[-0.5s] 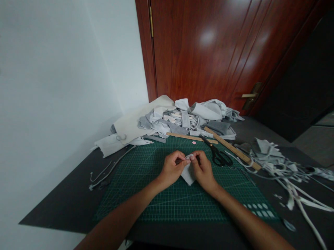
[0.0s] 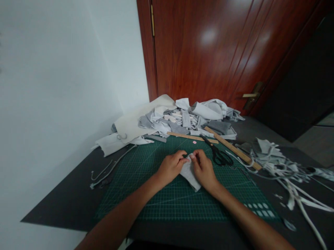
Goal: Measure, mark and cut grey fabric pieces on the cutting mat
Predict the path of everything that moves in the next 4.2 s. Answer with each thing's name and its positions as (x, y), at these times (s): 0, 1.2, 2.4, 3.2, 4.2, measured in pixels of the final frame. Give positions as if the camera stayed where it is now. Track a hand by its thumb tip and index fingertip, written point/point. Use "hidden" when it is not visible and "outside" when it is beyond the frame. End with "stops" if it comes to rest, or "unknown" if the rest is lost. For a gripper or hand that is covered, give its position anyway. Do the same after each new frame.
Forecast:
small light grey fabric piece: (190, 175) (187, 174) (186, 158) (181, 160) (180, 152)
left hand: (187, 161)/(188, 155) (187, 158)/(183, 166) (178, 149)/(175, 156) (176, 152)/(171, 157) (174, 144)/(176, 144)
right hand: (192, 156)/(192, 159) (188, 157)/(189, 158) (195, 149)/(195, 153) (185, 160)/(191, 149) (187, 159)/(191, 151)

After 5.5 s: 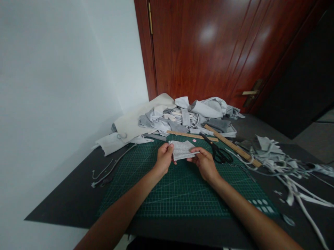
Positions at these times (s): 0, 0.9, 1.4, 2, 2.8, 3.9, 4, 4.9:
small light grey fabric piece: (182, 150) (179, 159) (179, 160) (177, 159) (178, 168) (181, 166) (181, 167) (180, 169)
left hand: (176, 143)/(175, 149) (175, 154)/(173, 159) (175, 154)/(172, 158) (173, 154)/(171, 158) (174, 157)/(174, 161) stops
right hand: (193, 151)/(192, 152) (176, 178)/(176, 158) (178, 181)/(183, 151) (171, 194)/(173, 161) (178, 174)/(171, 161) (185, 150)/(184, 153) (186, 149)/(184, 152) (180, 147)/(183, 156)

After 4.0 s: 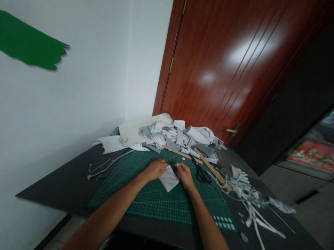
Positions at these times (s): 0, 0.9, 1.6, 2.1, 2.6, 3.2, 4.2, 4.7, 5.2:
right hand: (177, 163)/(175, 166) (173, 161)/(173, 170) (169, 165)/(169, 169) stops

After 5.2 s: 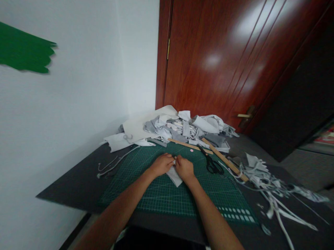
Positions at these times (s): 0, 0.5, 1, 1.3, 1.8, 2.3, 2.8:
small light grey fabric piece: (174, 175) (176, 169) (173, 167) (172, 163) (172, 159) (171, 160) (175, 160)
left hand: (173, 163)/(173, 166) (173, 157)/(170, 162) (174, 155)/(173, 156) (171, 151)/(170, 153) (169, 149)/(167, 150) (174, 152)/(171, 153) (176, 153)/(176, 154)
right hand: (176, 158)/(177, 162) (182, 150)/(179, 161) (173, 159)/(175, 161) (175, 160)/(179, 160) (181, 153)/(184, 152) (176, 154)/(176, 155) (174, 155)/(174, 155)

